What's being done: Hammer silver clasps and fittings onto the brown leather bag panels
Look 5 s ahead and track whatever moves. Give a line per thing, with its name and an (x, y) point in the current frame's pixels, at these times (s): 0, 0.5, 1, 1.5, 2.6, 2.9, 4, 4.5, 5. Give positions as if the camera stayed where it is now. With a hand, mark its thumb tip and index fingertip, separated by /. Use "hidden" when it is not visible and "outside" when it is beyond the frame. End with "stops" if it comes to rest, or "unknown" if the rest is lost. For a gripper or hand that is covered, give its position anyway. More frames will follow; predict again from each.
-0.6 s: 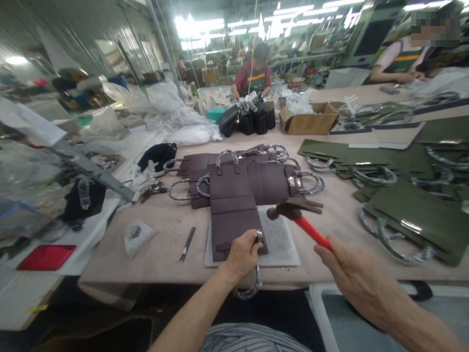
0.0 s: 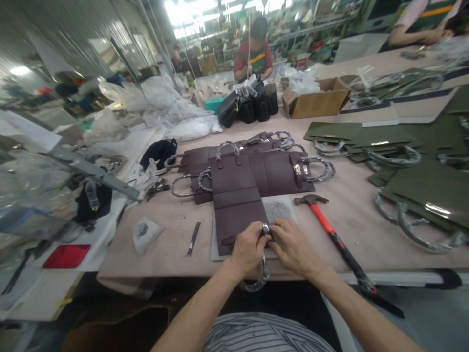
two-pronged metal punch: (265, 230) (200, 210) (180, 222) stops
flat metal chisel punch: (193, 239) (193, 239) (193, 239) (193, 239) (193, 239) (193, 239) (193, 239) (196, 235) (201, 232)
left hand: (266, 236)/(269, 234) (203, 207)/(204, 213) (209, 230)/(209, 228) (225, 245)/(230, 246) (226, 251)/(238, 244) (219, 251)/(230, 242) (189, 229)/(187, 230) (196, 237)/(194, 239) (206, 236)/(204, 236)
right hand: (275, 237)/(271, 226) (268, 240)/(265, 229) (265, 235)/(261, 234) (266, 238)/(257, 240) (260, 243)/(257, 234) stops

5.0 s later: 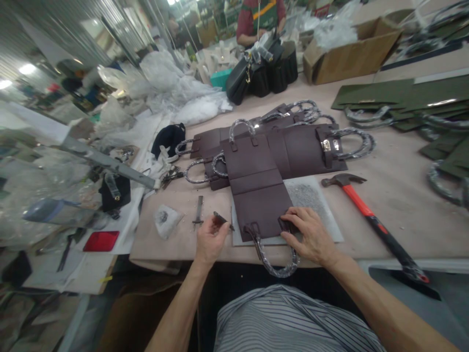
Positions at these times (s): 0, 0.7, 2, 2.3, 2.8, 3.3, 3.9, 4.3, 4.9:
flat metal chisel punch: (222, 220) (215, 229) (237, 229) (240, 228) (251, 227) (255, 229) (257, 227) (260, 225) (263, 222)
left hand: (228, 223)/(225, 223) (226, 226)/(224, 226) (242, 229)/(243, 224) (246, 228)/(247, 223) (256, 227)/(258, 224) (258, 229)/(261, 226) (260, 227)/(263, 225) (262, 226)/(266, 223) (263, 225)/(266, 223)
right hand: (284, 231)/(282, 221) (283, 231)/(282, 220) (275, 238)/(265, 231) (277, 237)/(265, 230) (277, 236)/(266, 232) (278, 238)/(266, 232) (278, 238)/(267, 231) (324, 219)/(319, 209) (351, 211)/(355, 219)

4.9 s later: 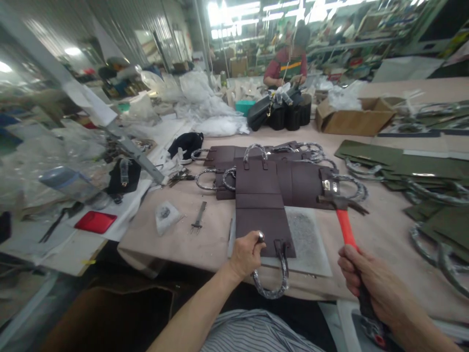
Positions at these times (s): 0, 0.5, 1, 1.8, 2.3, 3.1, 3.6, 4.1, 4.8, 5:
claw hammer with red and black handle: (350, 246) (360, 251) (335, 261) (330, 270) (344, 289) (333, 290) (341, 257) (350, 256) (360, 256) (360, 260)
flat metal chisel punch: (261, 239) (261, 236) (259, 235) (255, 228) (255, 231) (257, 237) (262, 236) stops
right hand: (342, 245)/(345, 254) (342, 260)/(349, 271) (322, 260)/(327, 275) (324, 269)/(328, 285) (337, 283)/(342, 309) (327, 283)/(328, 299) (329, 255)/(327, 263) unknown

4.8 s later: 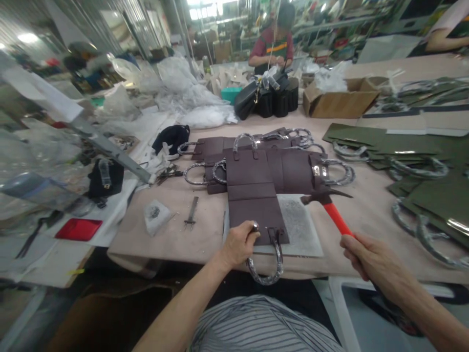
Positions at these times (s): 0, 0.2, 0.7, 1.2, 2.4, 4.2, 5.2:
claw hammer with red and black handle: (347, 235) (347, 238) (345, 244) (345, 244) (345, 244) hidden (345, 233)
flat metal chisel punch: (255, 227) (255, 226) (255, 222) (253, 217) (264, 217) (263, 226) (264, 226)
right hand: (341, 234)/(345, 252) (344, 236)/(345, 243) (268, 234)/(265, 231) stops

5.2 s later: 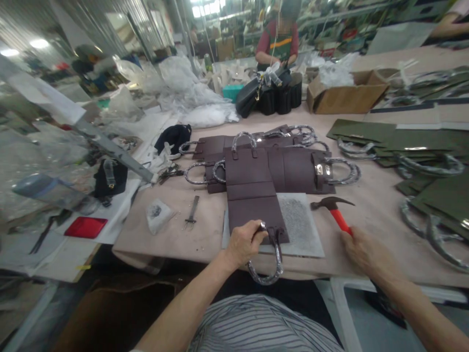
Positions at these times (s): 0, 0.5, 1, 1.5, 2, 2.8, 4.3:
flat metal chisel punch: (262, 227) (238, 210) (207, 206) (204, 212) stops
small thin metal hole punch: hidden hidden hidden (225, 219) (220, 216) (249, 218) (256, 222)
left hand: (263, 233)/(265, 228) (240, 210)/(242, 212) (205, 212)/(205, 211) (221, 214)/(218, 215) (219, 216)/(216, 215) (254, 219)/(250, 215) (256, 225)/(260, 228)
right hand: (340, 230)/(345, 239) (269, 233)/(266, 223) stops

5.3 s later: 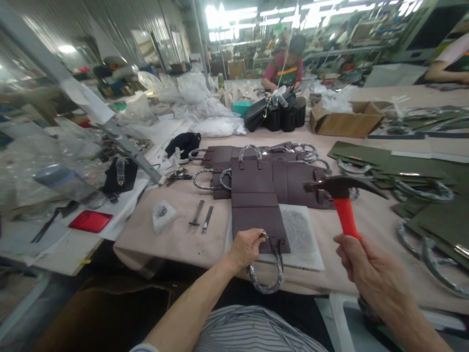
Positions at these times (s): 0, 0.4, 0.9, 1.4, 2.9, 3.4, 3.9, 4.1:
claw hammer with red and black handle: (353, 237) (372, 247) (316, 265) hidden (334, 241) hidden hidden hidden
brown leather bag panel with wrapped handles: (254, 199) (254, 199) (254, 199) (254, 199) (256, 201) (173, 254) (124, 332) outside
left hand: (262, 239)/(266, 241) (261, 239)/(266, 241) (261, 240)/(266, 242) (264, 240)/(268, 238) (243, 185)/(240, 189) (150, 284)/(172, 250) outside outside
right hand: (335, 241)/(333, 251) (334, 255)/(336, 265) (316, 263)/(324, 279) unknown

